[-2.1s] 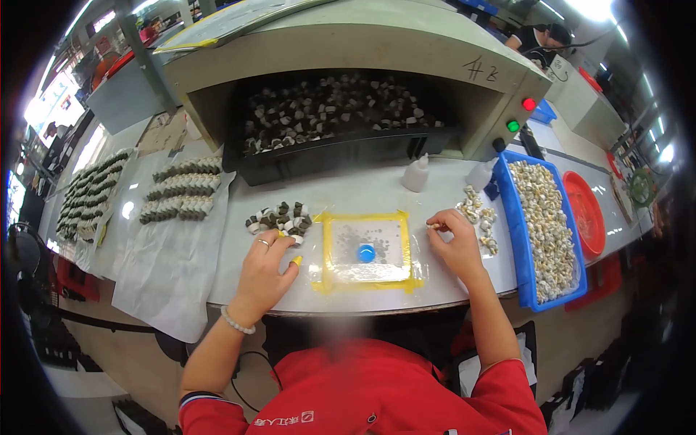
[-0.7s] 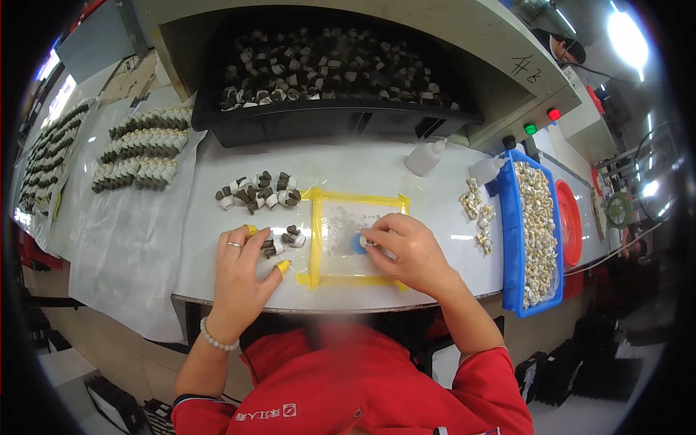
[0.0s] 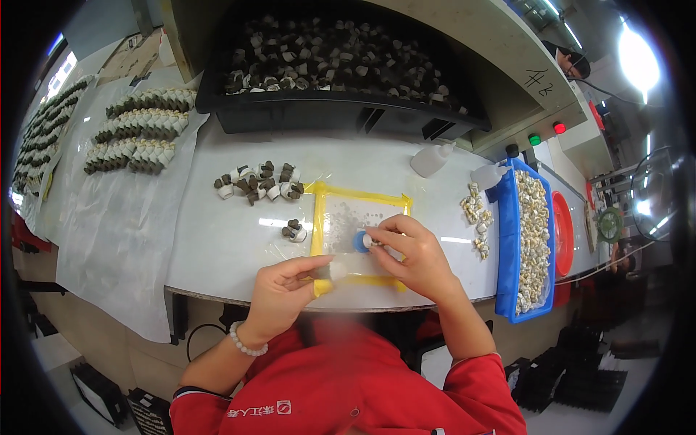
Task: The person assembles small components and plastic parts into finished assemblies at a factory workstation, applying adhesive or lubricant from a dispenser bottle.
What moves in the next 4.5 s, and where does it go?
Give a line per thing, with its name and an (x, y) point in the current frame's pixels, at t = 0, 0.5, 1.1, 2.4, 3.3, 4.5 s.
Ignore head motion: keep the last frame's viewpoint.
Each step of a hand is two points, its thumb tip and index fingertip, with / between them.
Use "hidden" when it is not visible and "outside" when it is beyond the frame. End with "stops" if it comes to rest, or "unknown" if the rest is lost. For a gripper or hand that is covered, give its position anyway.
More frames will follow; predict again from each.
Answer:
white and gold figurine top: (371, 240) (367, 265) (344, 280) (233, 234) stops
dark and white figurine base: (332, 271) (344, 270) (329, 282) (222, 250) stops
white and gold figurine top: hidden hidden hidden (402, 249) hidden (351, 265)
dark and white figurine base: (294, 231) (294, 231) (294, 231) (325, 265) (332, 261) (337, 268)
left hand: (326, 287)/(328, 259) (334, 281)/(336, 262) (320, 295)/(323, 276) (322, 279)/(328, 257) (327, 271)/(331, 247) (333, 275)/(333, 264)
right hand: (377, 250)/(369, 234) (370, 273)/(363, 252) (370, 285)/(361, 265) (403, 255)/(402, 242) (374, 248)/(368, 235) (363, 273)/(356, 255)

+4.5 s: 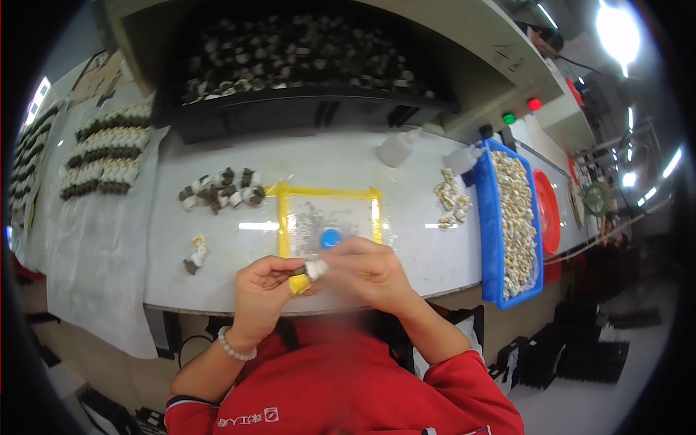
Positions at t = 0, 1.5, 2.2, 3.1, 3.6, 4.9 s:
translucent glue bottle: (396, 148) (396, 148) (396, 148) (396, 148) (396, 148) (398, 164)
white and gold figurine top: (320, 266) hidden (217, 252) stops
dark and white figurine base: (307, 271) hidden (211, 270) stops
white and gold figurine top: hidden (370, 251) (336, 238) (343, 243) (330, 262) (250, 267)
dark and white figurine base: hidden (251, 220) (292, 264) (310, 265) (315, 268) (240, 284)
left hand: (303, 278)/(303, 266) (237, 233)/(246, 211) (288, 282)/(288, 255) (304, 274)/(301, 257) (303, 276)/(303, 263) (247, 295)/(208, 266)
right hand: (334, 273)/(324, 255) (376, 260)/(374, 243) (347, 247)/(338, 235) (344, 252)/(338, 234) (335, 271)/(326, 252) (393, 161)/(392, 150)

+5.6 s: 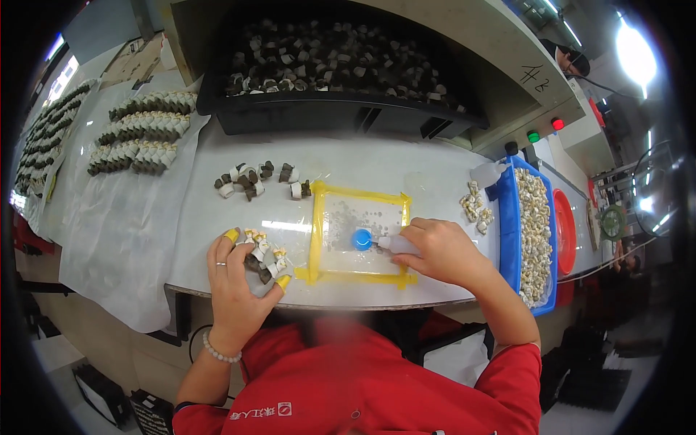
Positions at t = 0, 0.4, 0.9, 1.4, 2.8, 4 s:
translucent glue bottle: (402, 244) (400, 242) (425, 221) (429, 162) stops
dark and white figurine base: (253, 259) (253, 259) (251, 259) (244, 254) stops
white and gold figurine top: (281, 258) (281, 258) (281, 258) (275, 260) hidden (263, 254)
dark and white figurine base: (269, 272) (269, 272) (269, 272) (265, 274) hidden (249, 268)
white and gold figurine top: hidden hidden hidden hidden (391, 255) (364, 239)
dark and white figurine base: (300, 189) (300, 189) (300, 189) (300, 189) hidden (342, 261)
left hand: (272, 280)/(251, 247) (273, 282)/(250, 245) (251, 278)/(232, 244) (256, 267)/(249, 242) (294, 216)/(299, 204) (335, 276)/(334, 252)
right hand: (398, 259)/(411, 243) (398, 260)/(414, 246) (419, 232)/(421, 216) (425, 162)/(430, 148) (392, 256)/(396, 248) (372, 248)/(368, 235)

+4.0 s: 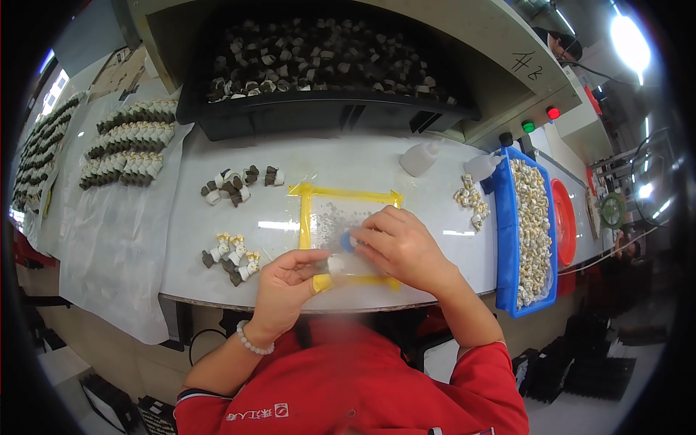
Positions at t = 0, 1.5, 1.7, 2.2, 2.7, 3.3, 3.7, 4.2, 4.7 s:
white and gold figurine top: (355, 240) (354, 273) (350, 289) (266, 268) stops
dark and white figurine base: (332, 264) (332, 275) (320, 296) (262, 275) stops
white and gold figurine top: hidden hidden hidden (457, 219) (364, 238) (356, 240) (360, 254) (347, 275) (332, 291)
dark and white figurine base: (274, 176) (274, 176) (274, 176) (274, 176) (296, 217) (325, 269) (333, 270) (337, 278) (321, 298)
left hand: (326, 280)/(325, 255) (330, 287)/(332, 267) (313, 303)/(318, 287) (256, 283)/(254, 262) (269, 191)/(272, 185) (321, 288)/(325, 258) (326, 284)/(329, 260) (323, 288)/(329, 272) (311, 314)/(320, 299)
right hand: (364, 249)/(359, 236) (357, 281)/(347, 265) (402, 258)/(398, 246) (455, 228)/(460, 216) (373, 245)/(365, 231) (364, 246)/(356, 232) (366, 263)/(356, 243) (358, 281)/(346, 265) (359, 296)/(348, 286)

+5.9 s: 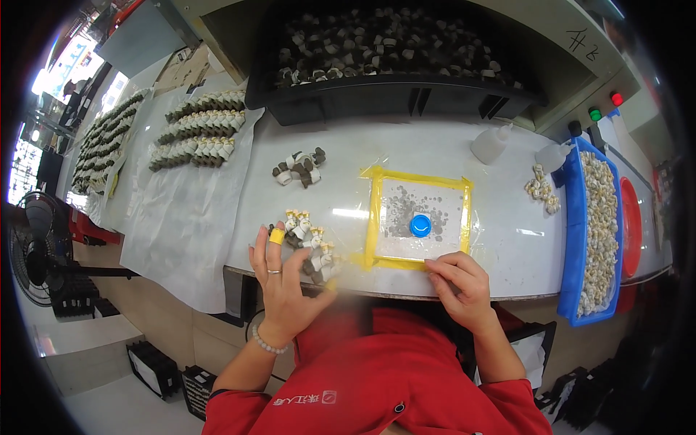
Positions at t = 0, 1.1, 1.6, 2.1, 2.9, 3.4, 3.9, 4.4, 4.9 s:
white and gold figurine top: (291, 219) (291, 219) (291, 219) (291, 219) (290, 211) (293, 208) (236, 206) (184, 177) (185, 175)
dark and white figurine base: (277, 230) (277, 230) (277, 230) (277, 230) (279, 224) (290, 226) (230, 227) (179, 191) hidden
white and gold figurine top: (303, 222) (303, 222) (303, 222) (303, 222) (303, 213) (307, 213) (250, 209) (193, 178) (193, 175)
dark and white figurine base: (294, 237) (294, 237) (294, 237) (294, 237) (295, 230) (301, 231) (242, 232) hidden hidden
white and gold figurine top: (316, 236) (324, 239) (205, 173) stops
dark and white figurine base: hidden (315, 251) (201, 188) (204, 188) (197, 189) stops
white and gold figurine top: (325, 249) (325, 254) (211, 175) stops
dark and white figurine base: (312, 263) (323, 261) (211, 189) stops
white and gold figurine top: (332, 264) (346, 260) (226, 175) stops
dark and white figurine base: (320, 276) (331, 270) (219, 191) stops
left hand: (326, 282)/(307, 254) (335, 277)/(312, 245) (224, 194)/(197, 178) (228, 193)/(199, 179) (280, 240)/(276, 221) (304, 242)/(286, 216) (250, 243)/(230, 218) (190, 195)/(180, 183) (187, 197)/(178, 179)

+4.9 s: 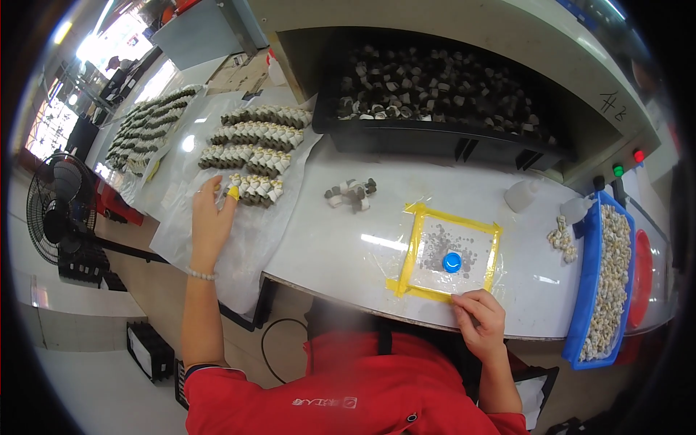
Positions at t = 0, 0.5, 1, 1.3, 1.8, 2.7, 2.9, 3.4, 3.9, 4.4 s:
white and gold figurine top: hidden hidden hidden (535, 252) (524, 260) (457, 265) (452, 265) (461, 267) (449, 284) (415, 281)
dark and white figurine base: hidden hidden hidden (412, 261) (425, 278) (431, 279) (431, 280) (436, 279) (437, 286) (401, 287)
bunch of dark and white figurine bases: (350, 194) (358, 191) (368, 232) (360, 220) stops
left hand: (234, 199)/(228, 181) (363, 211)/(368, 178) (366, 237)/(380, 214) (406, 272)/(408, 237) (417, 281)/(422, 257) (419, 289)/(427, 265) (419, 289)/(427, 265) (425, 287)/(431, 266) (426, 290)/(430, 275) (392, 294)/(400, 282)
right hand: (458, 308)/(457, 299) (510, 303)/(512, 289) (554, 241)/(556, 229) (540, 257)/(538, 245) (520, 266)/(526, 251) (460, 274)/(459, 260) (457, 273)/(455, 260) (463, 273)/(462, 260) (453, 291)/(451, 274) (492, 281)/(490, 270)

